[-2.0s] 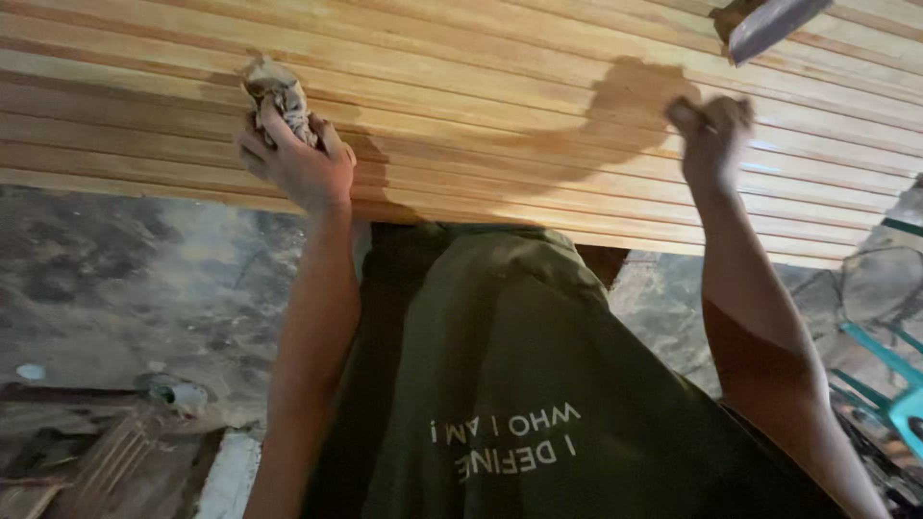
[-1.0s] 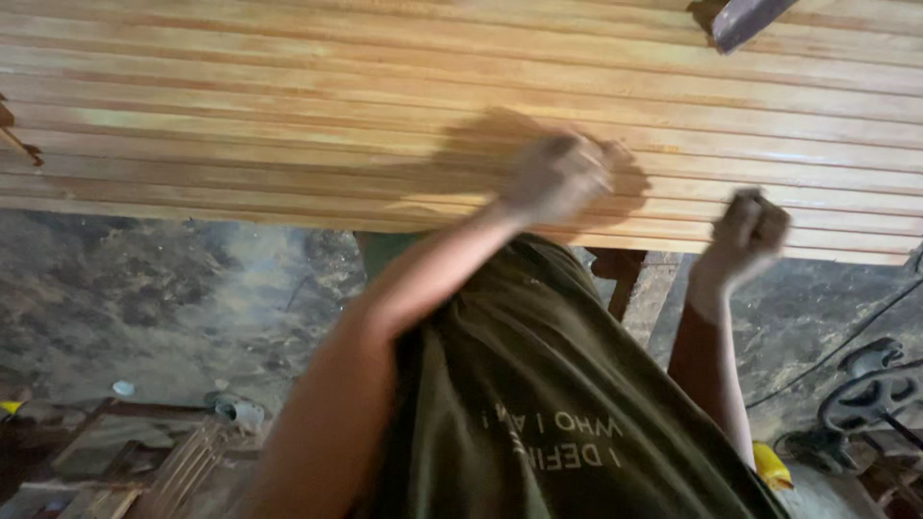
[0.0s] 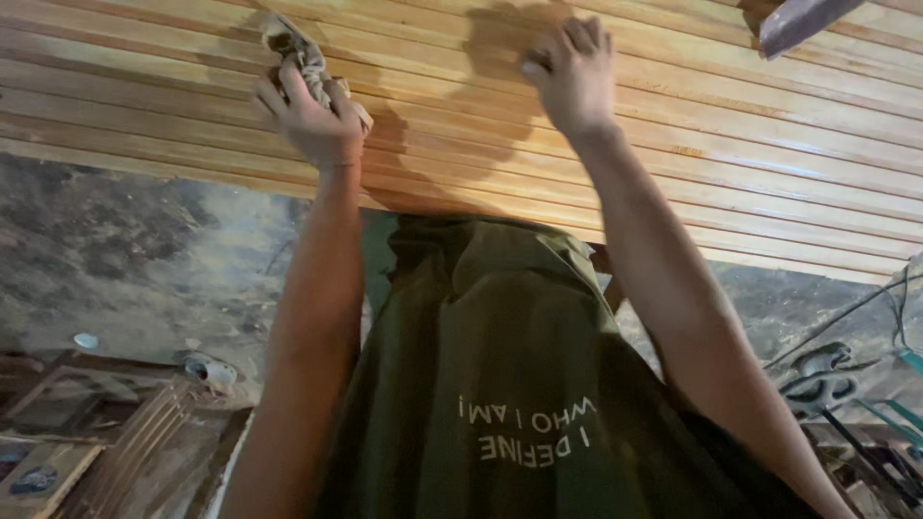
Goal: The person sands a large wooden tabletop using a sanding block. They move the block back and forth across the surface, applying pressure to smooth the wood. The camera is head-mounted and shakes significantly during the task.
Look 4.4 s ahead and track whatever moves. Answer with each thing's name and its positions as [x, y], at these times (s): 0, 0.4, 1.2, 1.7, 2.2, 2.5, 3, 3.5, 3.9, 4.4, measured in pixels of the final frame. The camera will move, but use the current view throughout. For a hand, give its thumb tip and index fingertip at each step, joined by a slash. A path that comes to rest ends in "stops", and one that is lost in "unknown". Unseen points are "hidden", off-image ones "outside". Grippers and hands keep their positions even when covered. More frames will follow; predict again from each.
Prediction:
crumpled beige rag: [303, 61] [279, 42] [288, 32] [292, 40] [296, 45] [301, 54] [304, 80] [318, 63] stops
small sandpaper block: [545, 61] [500, 62] [491, 61] [491, 61] [491, 61] [491, 61] [491, 61] [484, 87] [461, 58] [539, 83]
left hand: [331, 57]/[280, 29] [335, 40]/[279, 12] [337, 51]/[294, 28] [337, 54]/[292, 33] [342, 62]/[292, 41] [340, 67]/[300, 52] [329, 85]/[292, 36] [477, 104]/[471, 79] [450, 73]/[441, 61] [525, 94]/[522, 76]
right hand: [527, 62]/[543, 48] [482, 63]/[509, 34] [597, 93]/[658, 63] [594, 104]/[656, 72] [594, 111]/[656, 77] [592, 116]/[652, 92] [608, 119]/[659, 147] [592, 131]/[645, 153] [587, 136]/[640, 158] [584, 131]/[637, 157]

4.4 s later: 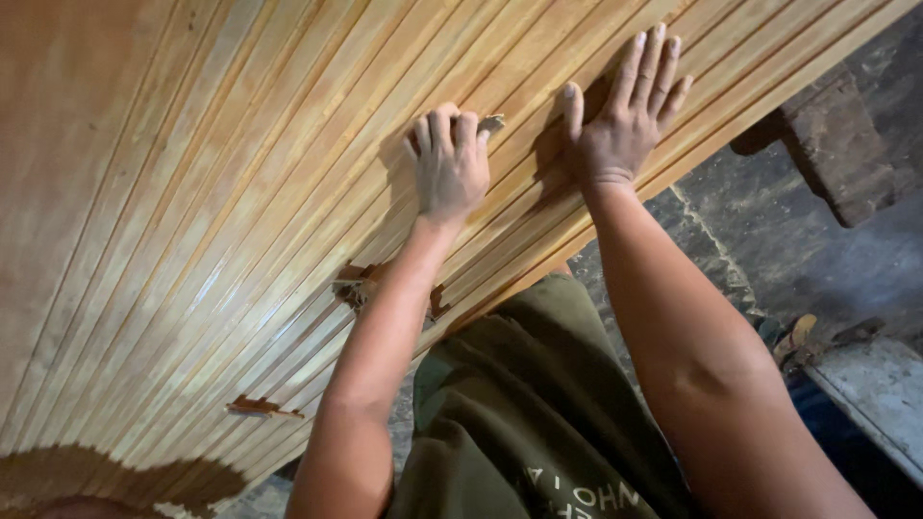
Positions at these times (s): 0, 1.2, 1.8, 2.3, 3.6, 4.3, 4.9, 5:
small sandpaper block: [479, 128] [511, 81] [493, 104] [504, 81] [560, 7] [410, 191] [480, 110] [528, 77]
left hand: [488, 134]/[471, 127] [524, 86]/[504, 87] [520, 86]/[507, 85] [531, 69]/[524, 69] [598, 10]/outside [429, 186]/[417, 193] [517, 102]/[513, 100] [543, 81]/[543, 77]

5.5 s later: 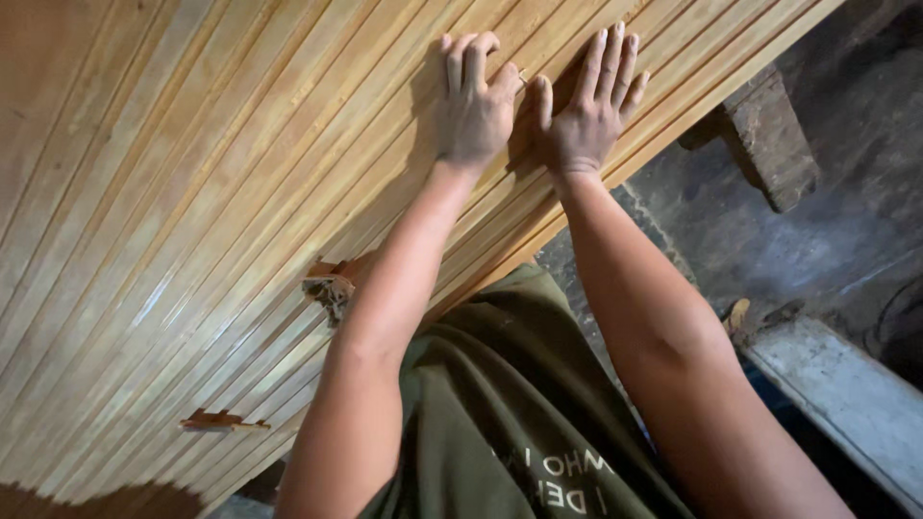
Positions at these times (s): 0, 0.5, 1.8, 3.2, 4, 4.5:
small sandpaper block: [505, 78] [333, 217] [427, 96] [493, 17] [432, 81] [317, 167]
left hand: [515, 71]/[509, 70] [349, 211]/[333, 219] [448, 94]/[445, 91] [508, 15]/[503, 15] [461, 64]/[459, 69] [323, 194]/[283, 174]

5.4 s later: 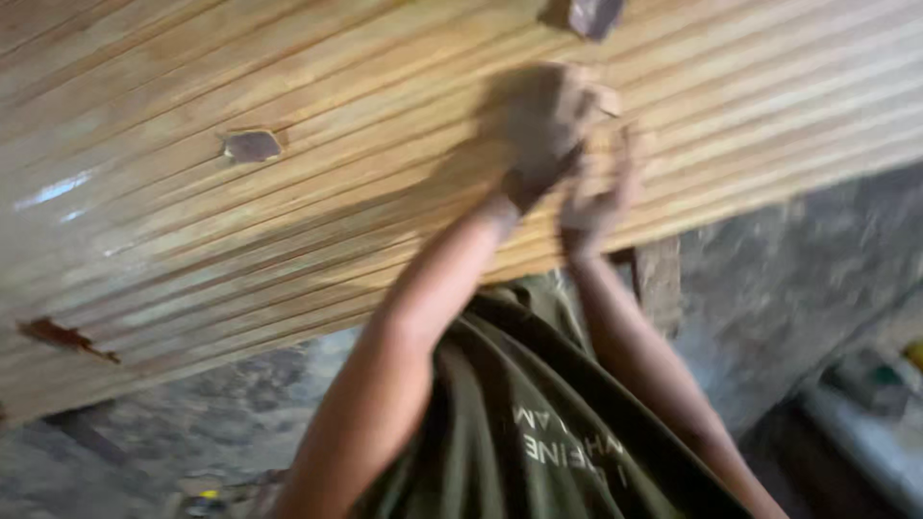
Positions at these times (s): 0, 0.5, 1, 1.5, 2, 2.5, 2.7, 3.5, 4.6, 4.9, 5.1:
crumpled beige rag: [577, 98] [479, 209] [354, 270] stops
metal scraper with wooden handle: hidden hidden hidden [471, 194] [450, 183] [448, 180] [447, 178] [445, 178] [454, 177] [461, 168] [462, 173]
left hand: [608, 95]/[610, 65] [491, 219]/[490, 206] [443, 239]/[433, 226] [474, 191]/[478, 188] [447, 196]/[446, 163] [448, 205]/[441, 167] [449, 206]/[440, 167] [453, 207]/[439, 164] [462, 203]/[450, 159] [466, 200]/[455, 154] [469, 201]/[457, 155]

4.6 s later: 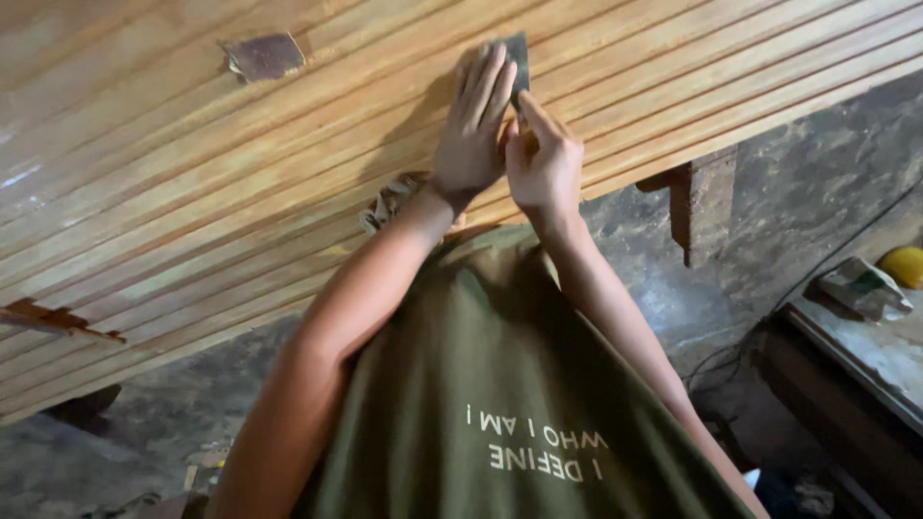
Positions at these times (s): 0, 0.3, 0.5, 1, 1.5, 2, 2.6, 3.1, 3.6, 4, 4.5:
metal scraper with wooden handle: [515, 79] [521, 69] [523, 75] [528, 74] [540, 64] [551, 56] [563, 47] [569, 48] [569, 53] [582, 38] [598, 34]
left hand: [518, 115]/[512, 55] [522, 112]/[516, 49] [526, 112]/[521, 50] [530, 111]/[524, 48] [537, 108]/[535, 43] [546, 102]/[547, 38] [554, 93]/[559, 28] [559, 92]/[564, 31] [559, 95]/[563, 31] [570, 90]/[575, 24] [582, 85]/[589, 19]
right hand: [520, 132]/[526, 92] [526, 131]/[530, 90] [525, 130]/[533, 89] [530, 120]/[538, 83] [539, 116]/[551, 80] [549, 115]/[562, 79] [558, 110]/[572, 72] [566, 109]/[579, 68] [566, 105]/[581, 70] [576, 98]/[591, 62] [588, 90]/[607, 50]

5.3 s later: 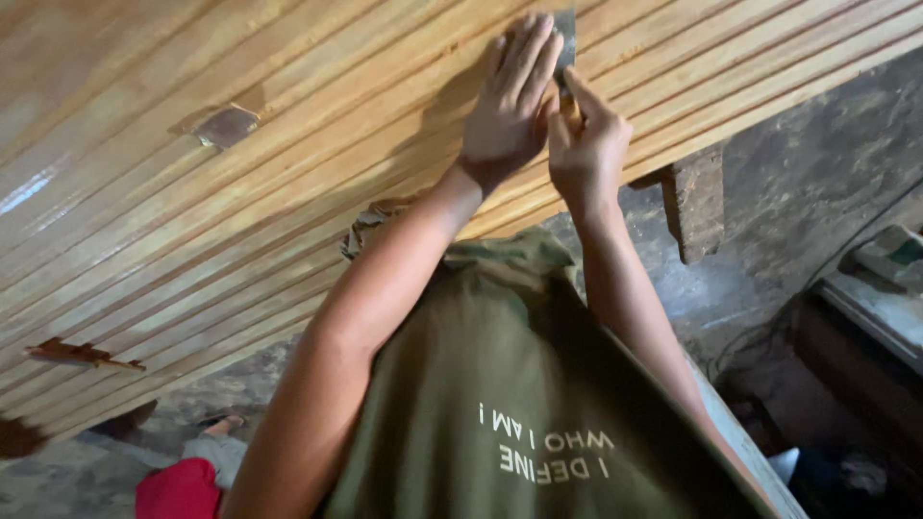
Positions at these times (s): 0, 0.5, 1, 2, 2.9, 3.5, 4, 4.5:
metal scraper with wooden handle: [562, 55] [572, 42] [445, 121] [436, 121] [432, 125] [426, 122] [434, 123] [444, 123]
left hand: [559, 88]/[561, 21] [567, 81]/[567, 10] [459, 163]/[434, 110] [451, 160]/[426, 108] [446, 158]/[420, 110] [443, 159]/[418, 113] [449, 154]/[423, 107] [454, 155]/[430, 105]
right hand: [566, 112]/[578, 70] [567, 98]/[580, 57] [463, 178]/[454, 137] [448, 172]/[442, 135] [444, 178]/[436, 139] [439, 175]/[434, 137] [444, 171]/[439, 134] [456, 175]/[452, 135]

